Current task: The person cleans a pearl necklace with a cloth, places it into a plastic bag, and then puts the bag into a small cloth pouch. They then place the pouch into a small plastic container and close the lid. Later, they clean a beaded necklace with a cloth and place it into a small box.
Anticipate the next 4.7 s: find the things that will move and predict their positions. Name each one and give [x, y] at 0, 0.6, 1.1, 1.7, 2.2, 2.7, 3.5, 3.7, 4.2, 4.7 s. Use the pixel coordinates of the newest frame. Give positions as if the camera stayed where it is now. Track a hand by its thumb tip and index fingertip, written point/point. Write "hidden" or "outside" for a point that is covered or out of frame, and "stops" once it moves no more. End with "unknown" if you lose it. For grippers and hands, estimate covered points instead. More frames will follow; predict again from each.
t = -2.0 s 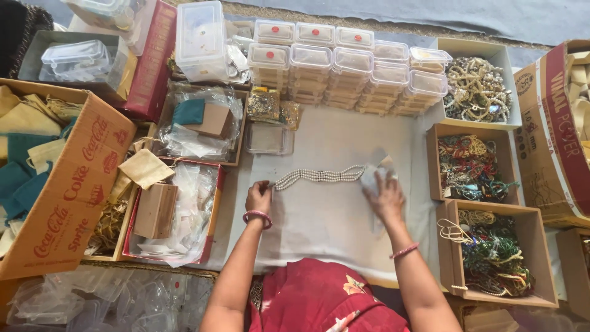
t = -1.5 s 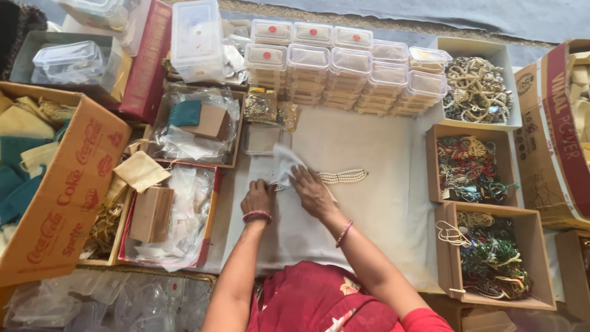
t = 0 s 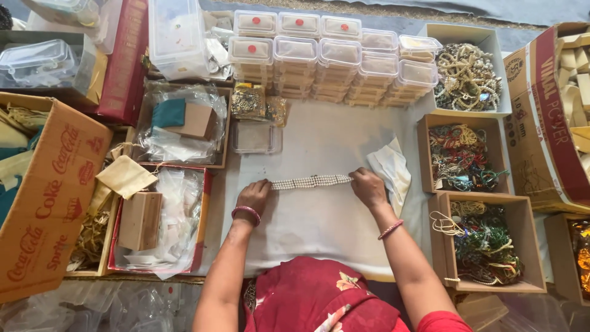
multi-strand pearl necklace: [313, 182] [328, 191] [319, 192] [328, 191] [329, 190] [322, 189] [311, 194] [308, 188] [310, 198] [308, 204]
white wiping cloth: [392, 172] [403, 173] [334, 172] [283, 177] [384, 168] [328, 174] [389, 185] stops
left hand: [265, 192]/[269, 184] [276, 197]/[271, 190] [274, 192]/[269, 190] [273, 197]/[267, 190] [274, 195]/[269, 193] [270, 191]/[265, 189] [301, 209]/[305, 201] [304, 197]/[312, 192] [291, 194]/[293, 189] [302, 189]/[307, 203]
right hand: [354, 180]/[351, 175] [384, 177]/[382, 167] [356, 187]/[356, 174] [299, 196]/[286, 189] [389, 192]/[379, 174] [348, 191]/[331, 178] [314, 191]/[305, 178] [308, 193]/[304, 188] [313, 207]/[309, 185] [315, 191]/[302, 186]

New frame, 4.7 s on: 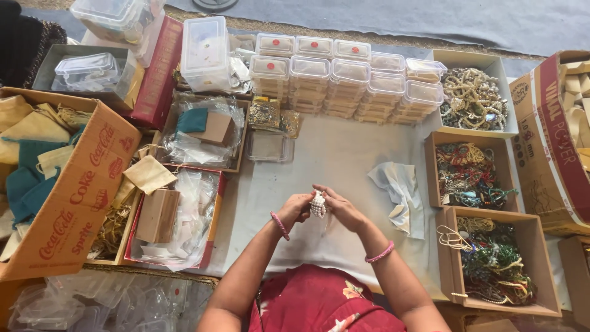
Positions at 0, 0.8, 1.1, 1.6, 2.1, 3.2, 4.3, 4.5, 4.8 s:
multi-strand pearl necklace: [318, 205] [321, 198] [331, 189] [324, 210] [323, 204] [335, 210] [332, 206] stops
left hand: [314, 190]/[318, 204] [315, 192]/[310, 195] [324, 199]/[318, 202] [322, 201]/[328, 206] [309, 195]/[319, 206] [235, 136]/[236, 125] [231, 97]/[228, 97] [211, 80]/[213, 82] [259, 104]/[254, 100]
right hand: [325, 193]/[313, 188] [321, 197]/[322, 192] [330, 191]/[332, 194] [329, 191]/[320, 182] [318, 205]/[317, 192] [334, 209]/[330, 197] [331, 204]/[328, 194] stops

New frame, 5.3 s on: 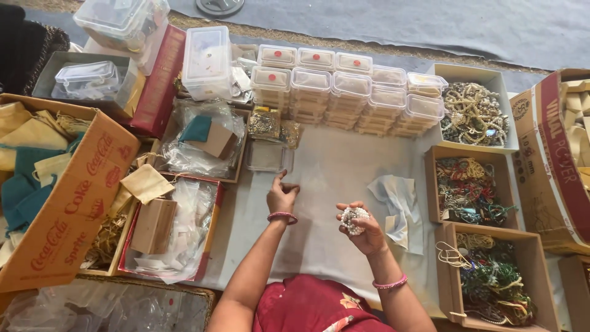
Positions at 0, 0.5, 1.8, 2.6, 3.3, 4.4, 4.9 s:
multi-strand pearl necklace: [353, 219] [335, 223] [333, 213] [328, 205] [321, 209] [319, 214] [312, 205]
clear plastic bag: [300, 192] [321, 204] [321, 207] [329, 207] [323, 205] [321, 199] [318, 194]
left hand: [298, 188]/[287, 170] [314, 203]/[315, 201] [312, 213]/[324, 196] [315, 200]/[329, 189] [317, 198]/[321, 190] [309, 203]/[314, 204] [303, 202]/[303, 184]
right hand: [354, 221]/[353, 206] [330, 227]/[327, 214] [341, 200]/[334, 200] [330, 221]/[333, 207] [323, 217]/[324, 212] [335, 209]/[337, 204] [334, 218]/[340, 209]

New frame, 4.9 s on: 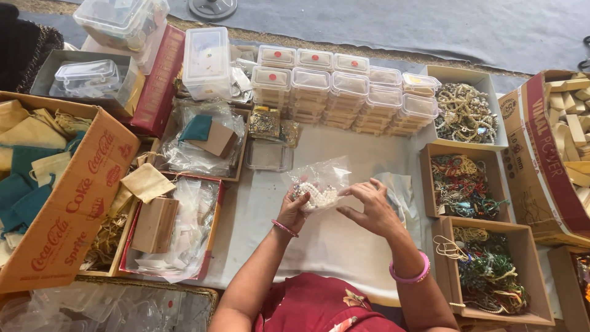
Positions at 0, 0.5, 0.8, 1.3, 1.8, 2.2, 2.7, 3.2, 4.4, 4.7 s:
multi-strand pearl necklace: [316, 196] [320, 205] [324, 214] [322, 216] [307, 206] [320, 209] [332, 210] [333, 201] [332, 214] [325, 213]
clear plastic bag: [322, 184] [331, 199] [337, 206] [339, 210] [325, 202] [332, 202] [342, 207] [348, 194] [332, 210] [325, 211]
left hand: [307, 193]/[306, 176] [316, 201]/[322, 184] [326, 210]/[333, 194] [327, 217]/[335, 199] [317, 216]/[317, 190] [322, 211]/[323, 195] [326, 205]/[332, 193] [326, 200]/[326, 188] [332, 211]/[329, 193] [324, 211]/[322, 195]
right hand: [340, 207]/[345, 198] [354, 217]/[344, 212] [350, 242]/[339, 232] [336, 224]/[333, 219] [353, 204]/[347, 194] [349, 203]/[350, 198] [363, 198]/[363, 197] [352, 199]/[345, 190] [331, 204]/[328, 194] [331, 215]/[324, 201]

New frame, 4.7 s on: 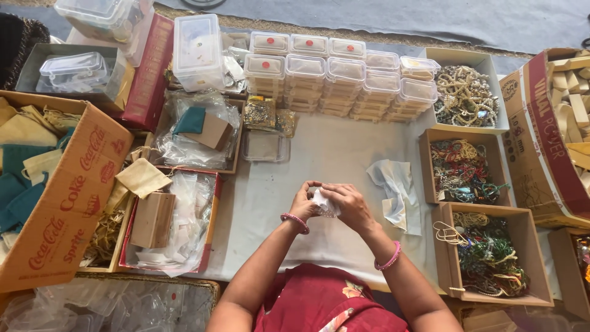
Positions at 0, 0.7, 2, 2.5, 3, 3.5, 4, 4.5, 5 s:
multi-strand pearl necklace: [324, 203] [323, 197] [303, 207] [336, 193] [343, 191] [339, 191] [332, 195] [353, 201] [340, 194]
clear plastic bag: [324, 201] [324, 195] [303, 207] [336, 193] [343, 191] [339, 191] [332, 195] [353, 201] [340, 194]
beige cloth pouch: hidden hidden outside outside outside outside [93, 99] [297, 180] [297, 186]
left hand: [323, 201]/[320, 185] [330, 199]/[324, 185] [301, 207]/[288, 192] [22, 173]/[15, 167] outside [5, 238]/outside [111, 116]/[93, 99] [324, 206]/[310, 194] [318, 193]/[312, 191]
right hand: [329, 205]/[322, 192] [332, 203]/[327, 194] [312, 220]/[305, 191] [346, 193]/[339, 183] [351, 191]/[342, 182] [350, 192]/[342, 182] [344, 196]/[336, 188] [367, 202]/[361, 189] [347, 193]/[350, 183]

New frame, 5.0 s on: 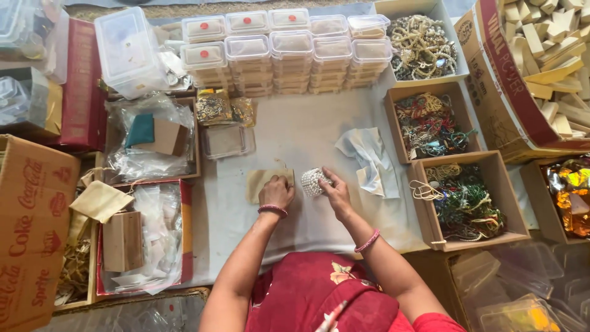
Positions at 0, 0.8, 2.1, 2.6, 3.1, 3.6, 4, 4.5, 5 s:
multi-strand pearl necklace: [313, 182] [301, 196] [293, 193] [282, 198] [280, 191] [279, 196] [277, 201] [268, 200] [260, 207]
clear plastic bag: [313, 182] [301, 196] [293, 193] [282, 198] [280, 191] [279, 196] [277, 201] [268, 200] [260, 207]
beige cloth pouch: [267, 184] [270, 182] [270, 170] [274, 167] [277, 167] [282, 171] [267, 179] [258, 180] [257, 182]
left hand: [291, 185]/[285, 184] [290, 190]/[287, 182] [283, 199]/[278, 189] [275, 195]/[273, 187] [275, 193]/[273, 189] [274, 196]/[270, 188] [265, 202]/[262, 195] [263, 204]/[258, 195] [262, 210]/[256, 200]
right hand: [320, 179]/[322, 168] [302, 198]/[304, 188] [295, 187]/[299, 176] [282, 216]/[280, 190] [286, 196]/[280, 182] [285, 196]/[279, 192] [282, 202]/[277, 191] [272, 202]/[268, 191] [263, 211]/[258, 200]

